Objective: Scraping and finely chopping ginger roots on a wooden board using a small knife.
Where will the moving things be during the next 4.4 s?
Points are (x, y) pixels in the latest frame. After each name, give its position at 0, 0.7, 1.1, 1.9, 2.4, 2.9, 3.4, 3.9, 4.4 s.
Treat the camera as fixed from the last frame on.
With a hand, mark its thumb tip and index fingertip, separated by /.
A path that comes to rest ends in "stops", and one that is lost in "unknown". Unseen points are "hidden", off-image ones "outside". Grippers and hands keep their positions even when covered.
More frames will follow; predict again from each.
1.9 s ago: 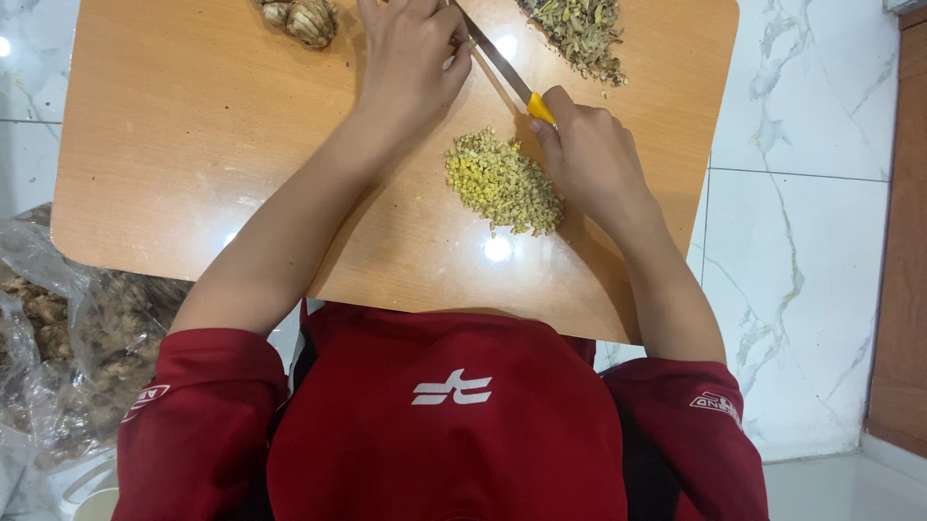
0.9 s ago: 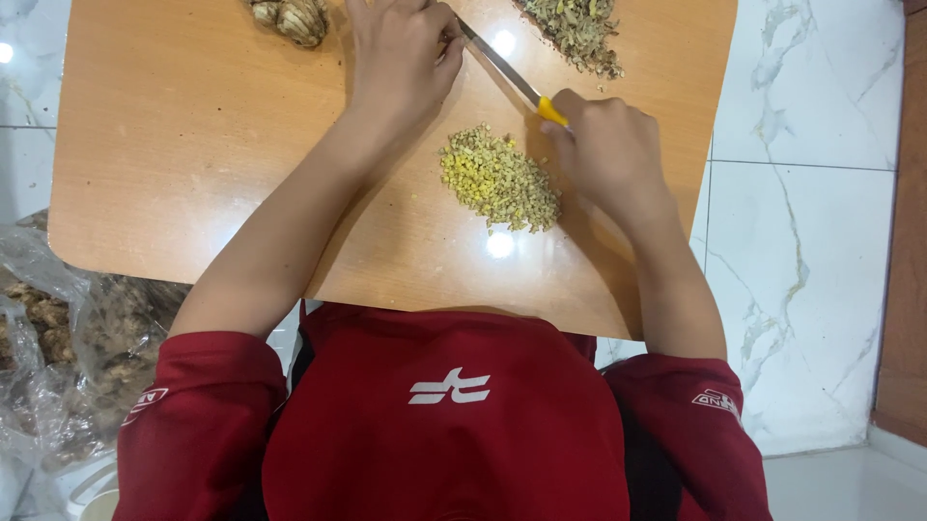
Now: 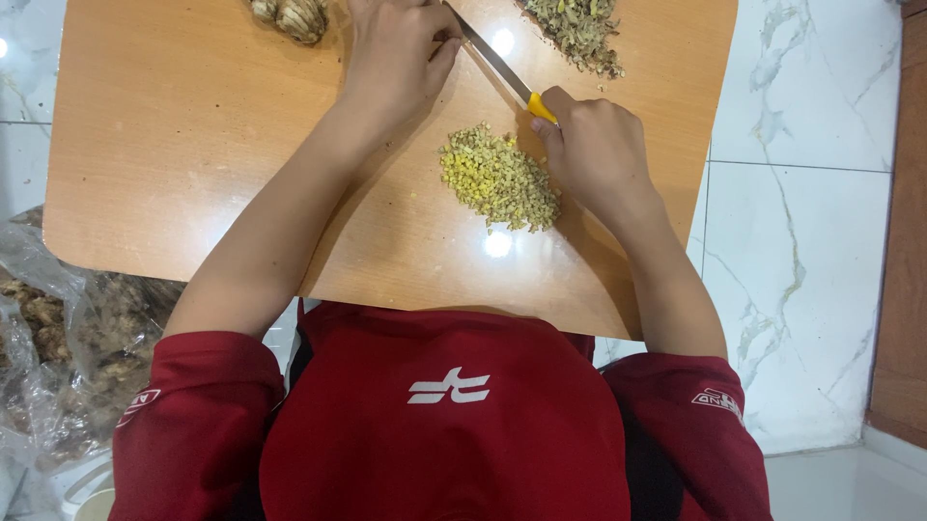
right hand: (543, 121)/(553, 113) (531, 118)/(550, 110) (529, 121)/(541, 110) (546, 120)/(563, 117) (538, 126)/(549, 117) (539, 118)/(554, 117) (523, 127)/(543, 125) (523, 120)/(539, 123) (539, 110)/(556, 113)

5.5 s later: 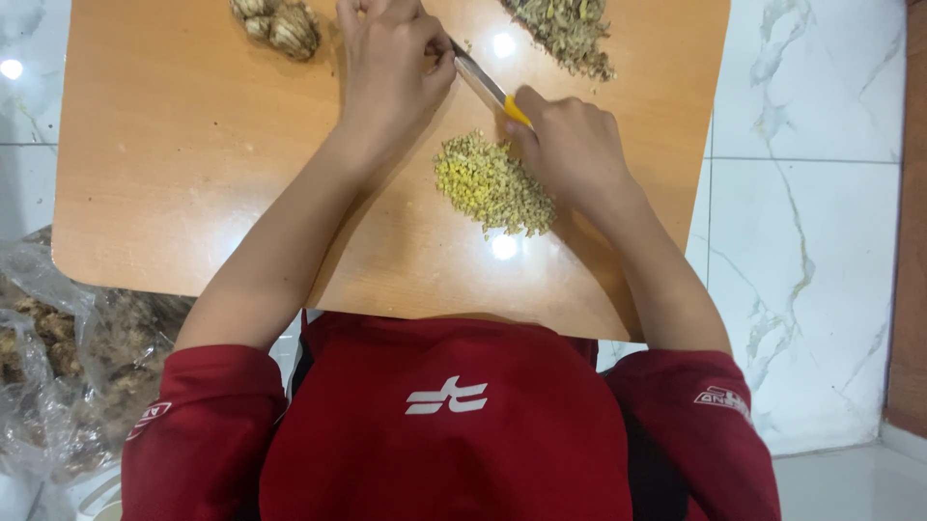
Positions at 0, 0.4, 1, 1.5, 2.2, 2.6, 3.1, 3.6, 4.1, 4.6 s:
small yellow-handled knife: (500, 97) (537, 83) (533, 80) (548, 92) (548, 107) (546, 111) (553, 46) (533, 66) (505, 91) (528, 76)
peeled ginger piece: hidden outside outside (388, 8) (388, 9) (409, 8) (436, 30) (433, 46) (443, 50) (443, 47)
left hand: (443, 44)/(442, 57) (443, 45)/(445, 60) (463, 71)/(445, 65) (418, 13)/outside (389, 15)/outside (419, 22)/outside (440, 46)/outside (440, 57)/(440, 55) (456, 55)/(448, 48) (455, 44)/(453, 42)
right hand: (519, 122)/(528, 116) (556, 112)/(572, 119) (560, 102)/(576, 115) (578, 88)/(572, 82) (593, 102)/(571, 95) (587, 104)/(568, 103) (578, 83)/(580, 88) (557, 92)/(566, 102) (523, 122)/(531, 116) (557, 109)/(563, 95)

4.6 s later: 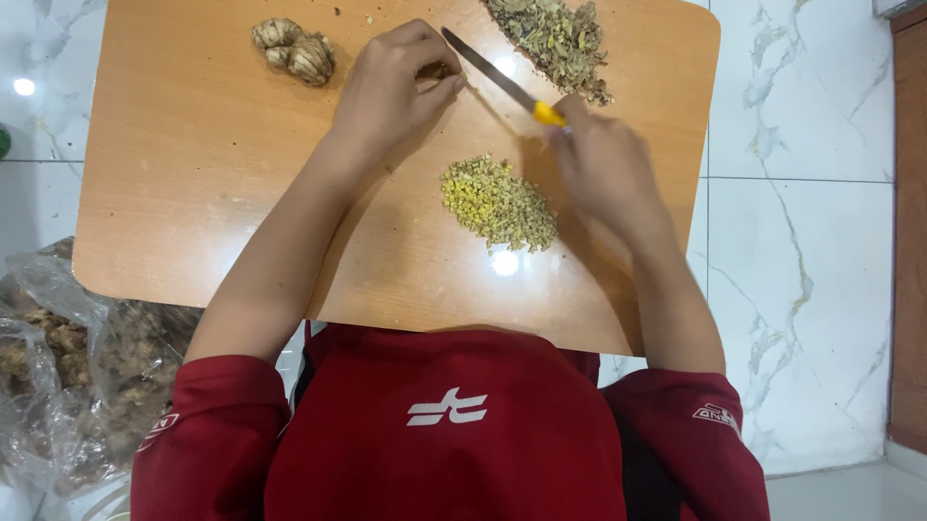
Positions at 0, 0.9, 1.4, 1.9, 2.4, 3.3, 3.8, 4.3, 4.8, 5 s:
small yellow-handled knife: (530, 104) (525, 124) (553, 175) (518, 136) (519, 131) (487, 97) (507, 125) (507, 124) (506, 119) (502, 114)
left hand: (461, 75)/(459, 73) (460, 77)/(453, 70) (459, 75)/(453, 74) (460, 74)/(451, 72) (459, 74)/(453, 72) (460, 74)/(455, 79) (467, 82)/(461, 89) (466, 84)/(455, 96) (470, 81)/(455, 90) (469, 81)/(454, 89)
right hand: (557, 135)/(563, 122) (547, 153)/(560, 154) (594, 201)/(607, 209) (531, 167)/(546, 162) (536, 164)/(547, 155) (502, 129)/(513, 117) (523, 159)/(533, 149) (522, 157)/(535, 147) (523, 147)/(533, 134) (519, 145)/(531, 137)

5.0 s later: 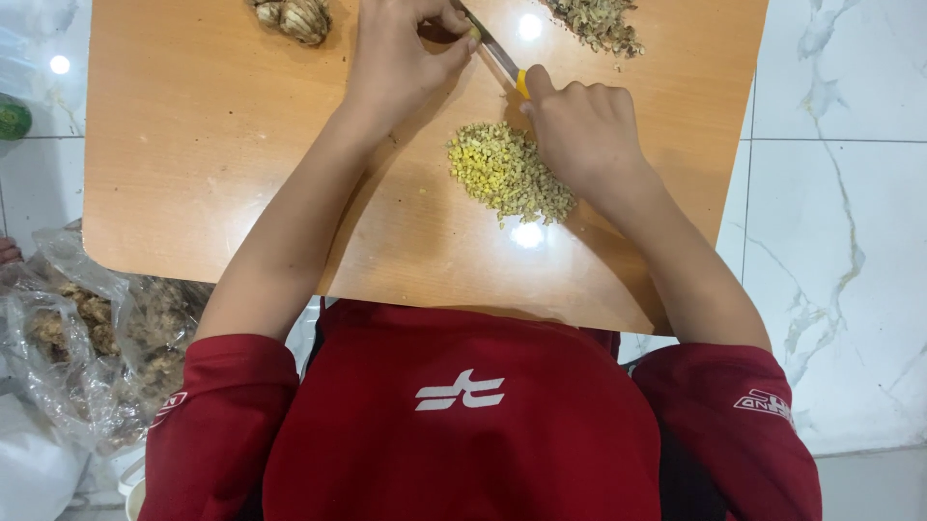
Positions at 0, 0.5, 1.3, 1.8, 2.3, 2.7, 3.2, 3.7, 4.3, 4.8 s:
small yellow-handled knife: (514, 72) (523, 84) (579, 7) (569, 11) (545, 65) (538, 73) (544, 64) (554, 113) (579, 85) (579, 95)
peeled ginger piece: (468, 33) (465, 36) (425, 3) outside hidden hidden hidden hidden hidden hidden
thin ginger slice: hidden hidden (487, 49) (479, 48) (460, 19) (463, 21) (461, 25) outside (471, 41) (469, 41)
left hand: (475, 34)/(459, 43) (467, 35)/(459, 47) (428, 12)/outside (483, 51)/(470, 52) (455, 21)/(454, 20) (460, 20)/(456, 21) (455, 23)/(457, 32) outside (463, 33)/(471, 36) (462, 29)/(465, 35)
right hand: (533, 106)/(547, 97) (534, 123)/(558, 107) (574, 52)/(589, 47) (577, 41)/(589, 56) (570, 96)/(586, 94) (564, 100)/(576, 100) (568, 95)/(582, 93) (588, 120)/(580, 115) (628, 101)/(618, 98) (626, 92)/(610, 84)

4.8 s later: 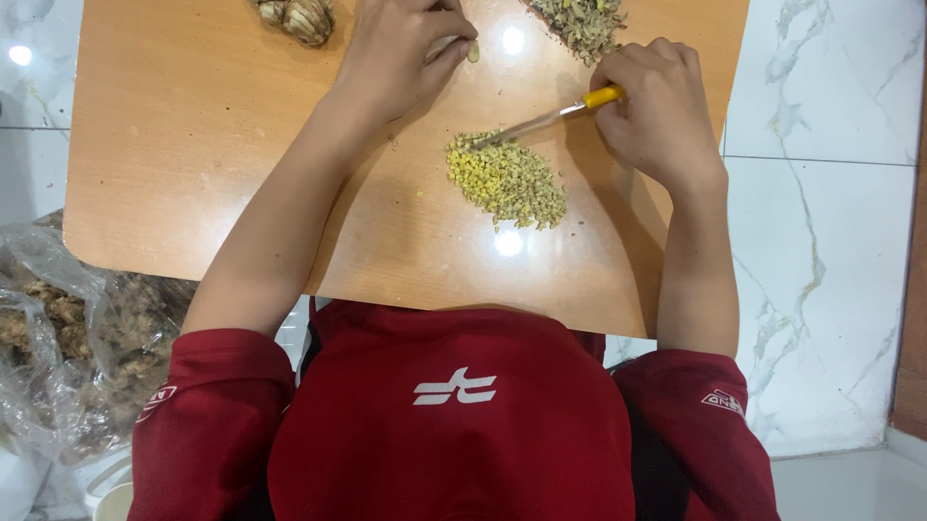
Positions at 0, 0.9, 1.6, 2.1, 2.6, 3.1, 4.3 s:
small yellow-handled knife: (575, 107) (590, 106) (563, 82) (536, 92) (528, 95) (521, 98) (556, 116)
left hand: (466, 39)/(468, 45) (471, 41)/(475, 26) (469, 48)/(451, 56) (468, 42)/(460, 44) (466, 41)/(452, 59) stops
right hand: (619, 105)/(604, 98) (632, 115)/(623, 118) (595, 115)/(594, 107) (562, 128)/(569, 116) (558, 133)/(562, 125) (538, 131)/(546, 107) (575, 141)/(583, 136)

